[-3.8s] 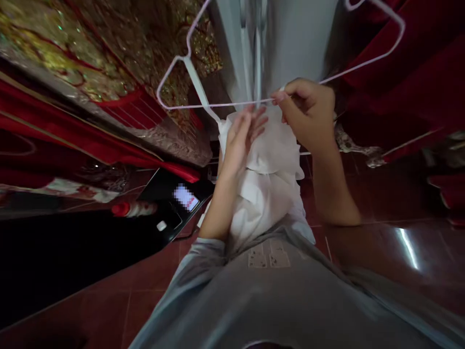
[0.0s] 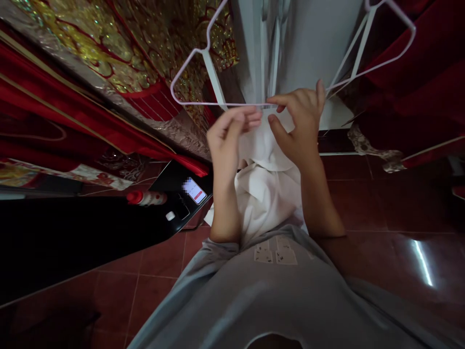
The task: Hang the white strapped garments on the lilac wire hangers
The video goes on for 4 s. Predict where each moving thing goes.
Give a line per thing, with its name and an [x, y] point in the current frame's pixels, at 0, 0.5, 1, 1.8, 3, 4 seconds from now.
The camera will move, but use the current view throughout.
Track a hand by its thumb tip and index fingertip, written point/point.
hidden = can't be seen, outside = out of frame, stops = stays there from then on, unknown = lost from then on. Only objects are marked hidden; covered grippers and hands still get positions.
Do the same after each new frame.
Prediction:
lilac wire hanger: [291, 102] [289, 100] [298, 94] [274, 95] [281, 95] [315, 91]
white strapped garment: [267, 174] [266, 172] [266, 164] [274, 168] [274, 167] [269, 169]
left hand: [240, 111]/[253, 108] [219, 82]/[214, 71] [123, 69]/[148, 41] [240, 99]/[239, 97] [247, 96]/[245, 97] [183, 112]/[175, 104]
right hand: [273, 116]/[265, 103] [269, 119]/[265, 105] [273, 115]/[267, 100] [347, 81]/[354, 48] [423, 56]/[423, 19] [308, 103]/[334, 62]

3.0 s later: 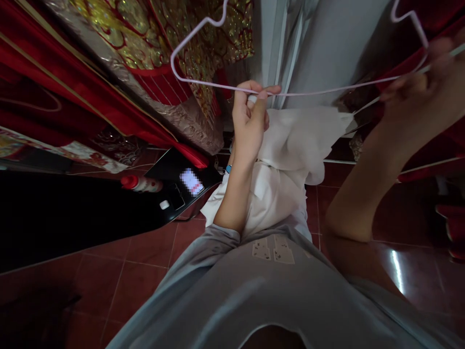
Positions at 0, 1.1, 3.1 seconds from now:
lilac wire hanger: [298, 94] [332, 95] [327, 97]
left hand: [263, 91]/[261, 92] [194, 99]/[187, 89] [186, 33]/[201, 42]
right hand: [441, 73]/[448, 36] [323, 106]/[356, 68] [314, 115]/[339, 82]

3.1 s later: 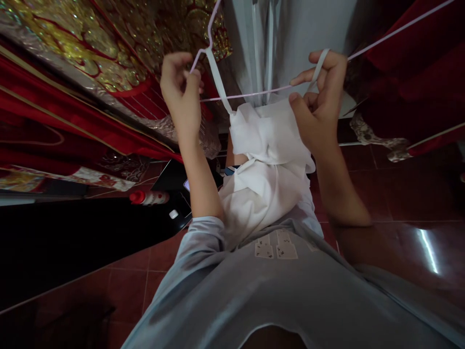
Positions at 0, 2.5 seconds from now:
lilac wire hanger: [305, 82] [284, 81]
left hand: [151, 48]/[171, 53] [193, 90]/[196, 97]

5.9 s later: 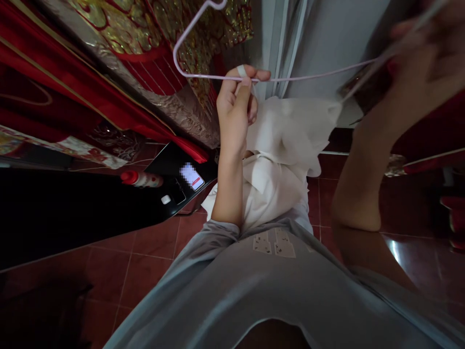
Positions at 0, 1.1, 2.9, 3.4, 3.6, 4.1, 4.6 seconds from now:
lilac wire hanger: [305, 78] [324, 81] [320, 73] [314, 74] [312, 74] [312, 80] [307, 86]
white strapped garment: [280, 160] [276, 162] [281, 152] [279, 154] [278, 154] [274, 161] [269, 162]
left hand: [245, 77]/[256, 79] [235, 58]/[243, 25] [221, 76]/[232, 86] [221, 73]/[231, 87] [223, 74]/[233, 86] [224, 77]/[235, 86] [219, 55]/[239, 58]

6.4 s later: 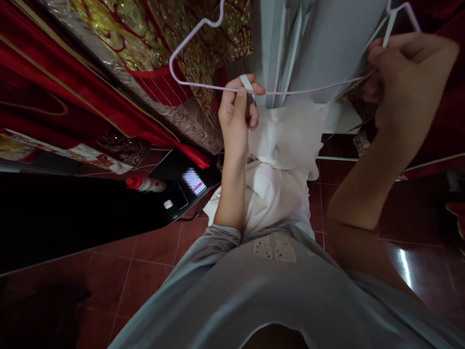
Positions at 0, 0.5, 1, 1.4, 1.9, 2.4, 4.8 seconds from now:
lilac wire hanger: [302, 91] [304, 92] [306, 90] [305, 90] [319, 90] hidden [309, 87]
left hand: [242, 85]/[256, 81] [244, 83]/[253, 78] [247, 85]/[260, 78] [242, 83]/[253, 72] [184, 103]/[184, 90] [196, 62]/[182, 46] [213, 84]/[225, 92]

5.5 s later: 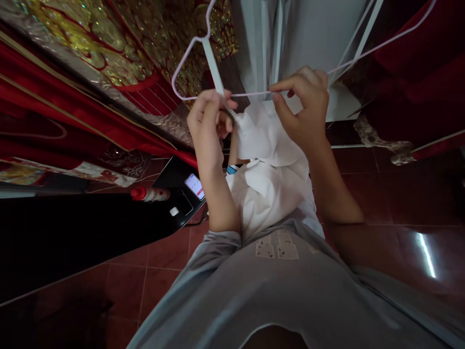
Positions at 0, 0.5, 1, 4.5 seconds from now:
lilac wire hanger: [302, 83] [304, 82] [289, 82] [308, 80]
left hand: [208, 91]/[226, 96] [134, 75]/[152, 59] [224, 89]/[235, 85] [198, 73]/[182, 72]
right hand: [278, 95]/[271, 96] [274, 99]/[268, 93] [271, 103]/[263, 90] [305, 70]/[301, 72]

